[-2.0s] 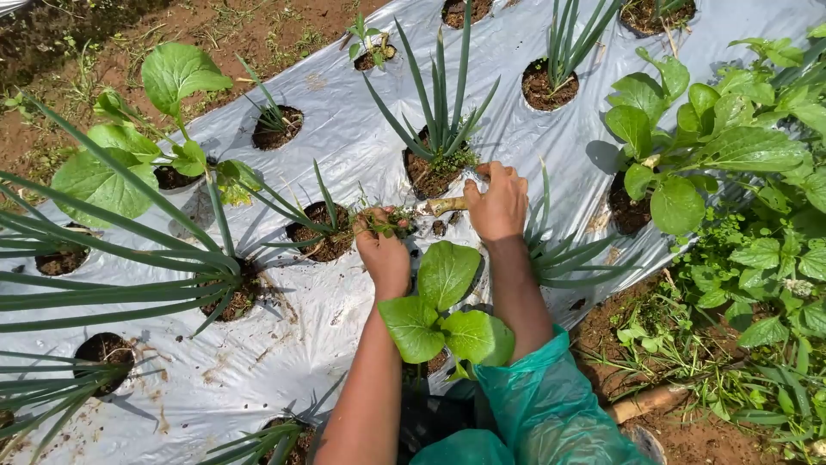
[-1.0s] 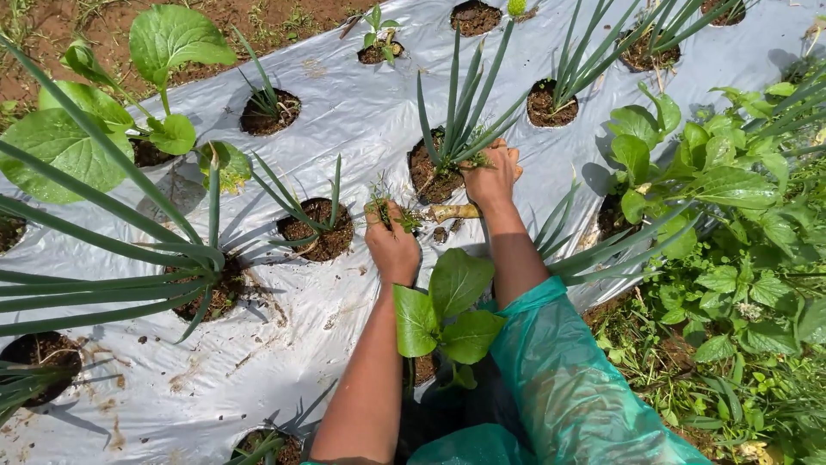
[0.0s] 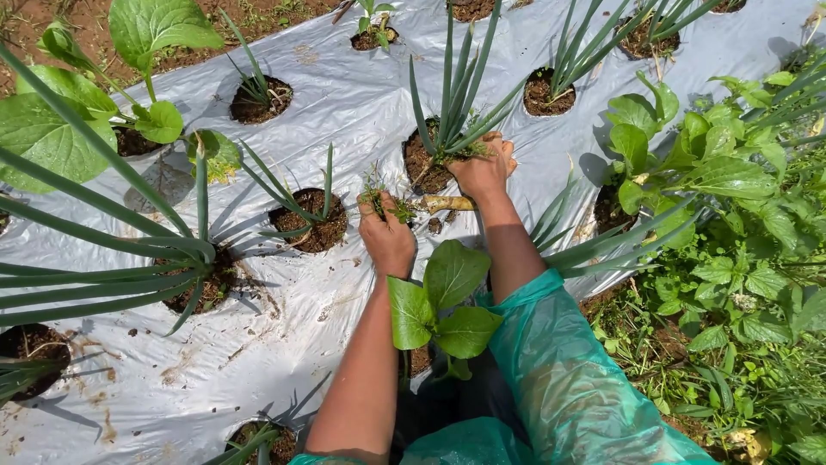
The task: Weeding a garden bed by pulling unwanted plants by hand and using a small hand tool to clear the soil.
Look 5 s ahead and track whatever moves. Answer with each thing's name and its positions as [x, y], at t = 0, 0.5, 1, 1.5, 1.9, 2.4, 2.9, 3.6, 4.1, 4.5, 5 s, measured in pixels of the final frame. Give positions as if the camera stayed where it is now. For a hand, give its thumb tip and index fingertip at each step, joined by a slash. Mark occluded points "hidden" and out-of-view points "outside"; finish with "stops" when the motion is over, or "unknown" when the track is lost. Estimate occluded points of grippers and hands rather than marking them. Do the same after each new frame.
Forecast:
feathery weed clump with soil: [467, 149] [479, 144] [497, 139] [512, 149] [495, 157] [480, 171] [492, 164] [510, 163] [476, 174] [453, 168] [438, 182]
right hand: [453, 161]/[463, 148] [462, 159]/[467, 150] [475, 149]/[493, 150] [489, 140]/[496, 140] [478, 142]/[479, 136] [465, 166]/[465, 157] [464, 162]/[470, 161] [479, 147]/[483, 148] [459, 175]/[465, 165] [466, 174]/[464, 180] [448, 173]/[457, 174]

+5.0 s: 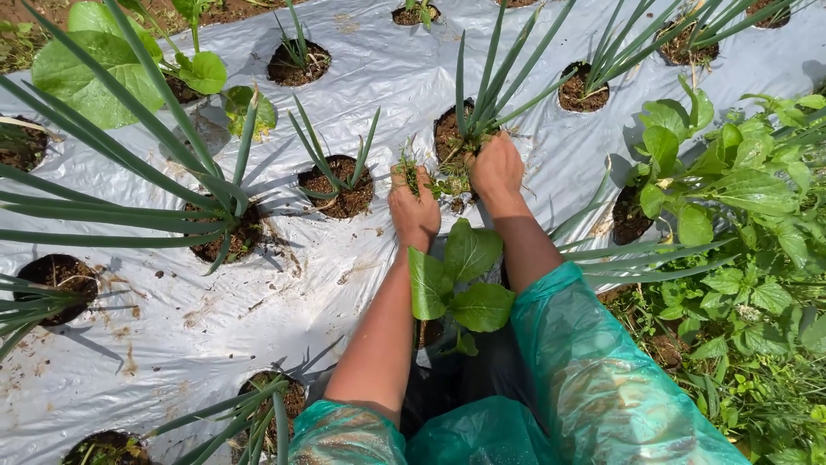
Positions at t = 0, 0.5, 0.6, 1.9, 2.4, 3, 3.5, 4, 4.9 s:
small knife with pale wooden handle: [457, 185] [457, 185] [457, 185] [457, 185] [462, 185] [469, 185] [475, 181] [480, 181] [496, 170]
bunch of small weeds: [412, 174] [411, 175] [411, 175] [411, 176] [419, 178] [420, 170] [378, 160] [408, 166] [440, 164]
feathery weed clump with soil: [465, 163] [512, 148] [515, 148] [518, 149] [470, 167] hidden hidden hidden hidden
left hand: [416, 175]/[418, 177] [423, 177]/[419, 177] [422, 177]/[420, 178] [422, 176]/[420, 177] [436, 178]/[428, 171] [427, 178]/[419, 171] [390, 191]/[392, 185] [414, 171]/[418, 171] [436, 188]/[427, 189]
right hand: [475, 155]/[484, 157] [493, 138]/[495, 141] [496, 144]/[503, 145] [500, 135]/[502, 136] [447, 163]/[452, 156] [482, 175]/[480, 156] [486, 213]/[491, 199] [490, 224]/[496, 212] [510, 191]/[507, 176]

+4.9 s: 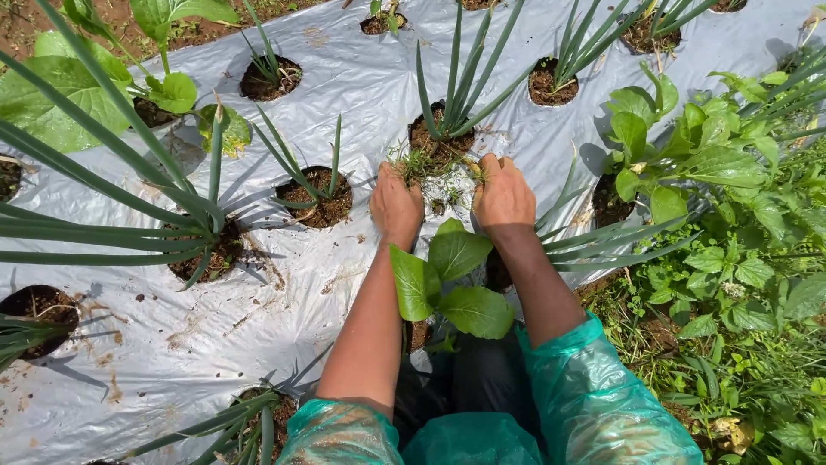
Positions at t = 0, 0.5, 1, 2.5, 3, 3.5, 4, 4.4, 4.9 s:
small knife with pale wooden handle: [472, 168] [464, 168] [470, 170] [642, 278] [820, 318] outside outside [810, 401] [753, 393]
bunch of small weeds: [417, 167] [416, 166] [398, 164] [524, 201] [664, 220] [762, 301] [767, 337] [755, 354] hidden
left hand: [415, 191]/[406, 192] [414, 192]/[404, 190] [403, 192]/[389, 178] [535, 232]/[538, 216] [643, 280]/[651, 245] [727, 329]/[731, 317] [748, 350]/[739, 330] [724, 362]/[706, 353] [700, 369]/[685, 346]
right hand: [487, 188]/[483, 174] [475, 166]/[471, 171] [485, 190]/[483, 177] [625, 292]/[631, 264] [787, 326]/[797, 311] outside outside [805, 418]/[800, 415] [748, 414]/[751, 409]

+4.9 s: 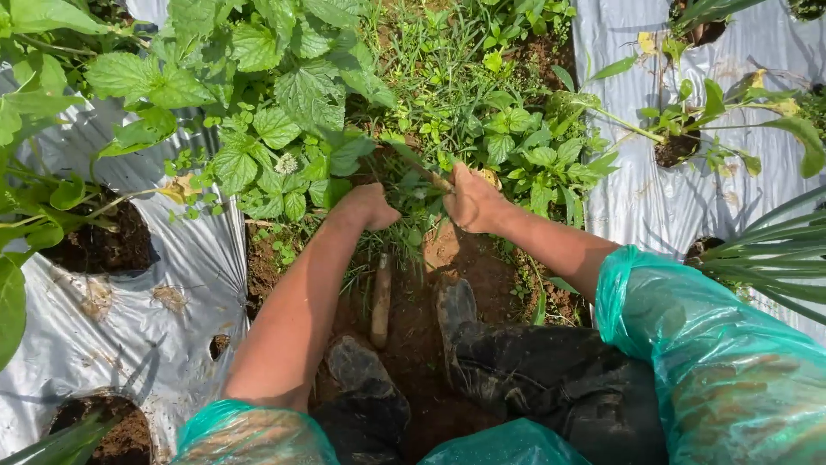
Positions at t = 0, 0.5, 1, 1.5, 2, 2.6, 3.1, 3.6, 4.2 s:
small knife with pale wooden handle: [438, 181] [485, 184] [468, 201] [464, 234] [452, 249] hidden hidden [456, 256] [456, 256]
hand hoe with brown wooden handle: [381, 301] [381, 301] [381, 301] [381, 301] [385, 304] [421, 236] [440, 210] [431, 187] [394, 197]
left hand: [392, 216]/[377, 194] [438, 205]/[433, 211] [401, 226]/[386, 237] [386, 266]/[368, 268] [397, 275]/[375, 267] [423, 211]/[408, 211] [381, 214]/[372, 204] [350, 249]/[340, 243] [354, 238]/[348, 229]
right hand: [449, 204]/[451, 191] [490, 205]/[491, 192] [475, 222]/[473, 218] [475, 250]/[476, 246] [460, 255]/[471, 235] [420, 252]/[426, 224] [436, 219]/[432, 208] [426, 187]/[420, 182] [388, 201]/[386, 185]

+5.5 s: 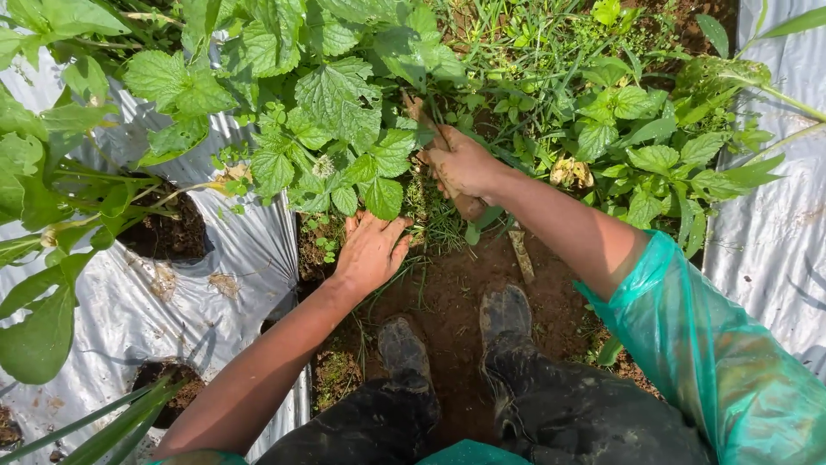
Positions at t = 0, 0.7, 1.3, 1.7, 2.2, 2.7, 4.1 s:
hand hoe with brown wooden handle: [447, 171] [455, 158] [458, 172] [473, 204] [461, 158] [461, 148] [459, 188]
left hand: [403, 243]/[406, 223] [379, 224]/[342, 195] [380, 234]/[353, 202] [376, 236]/[352, 200] [382, 235]/[350, 198] [381, 236]/[352, 195] [375, 240]/[351, 202]
right hand: [430, 156]/[436, 133] [446, 153]/[452, 126] [448, 170]/[456, 141] [459, 206]/[462, 177] [449, 155]/[450, 130] [449, 130]/[463, 100] [450, 161]/[451, 152]

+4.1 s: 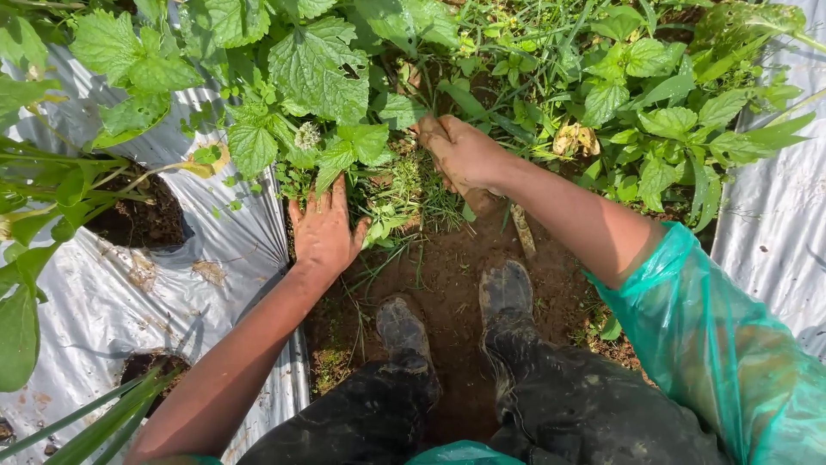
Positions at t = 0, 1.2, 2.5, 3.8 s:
hand hoe with brown wooden handle: [452, 161] [462, 158] [462, 148] [455, 219]
left hand: [366, 221]/[338, 180] [361, 213]/[337, 184] [350, 219]/[339, 182] [317, 230]/[323, 186]
right hand: [441, 132]/[443, 123] [452, 147]/[454, 139] [454, 134]/[453, 125] [452, 221]/[453, 215]

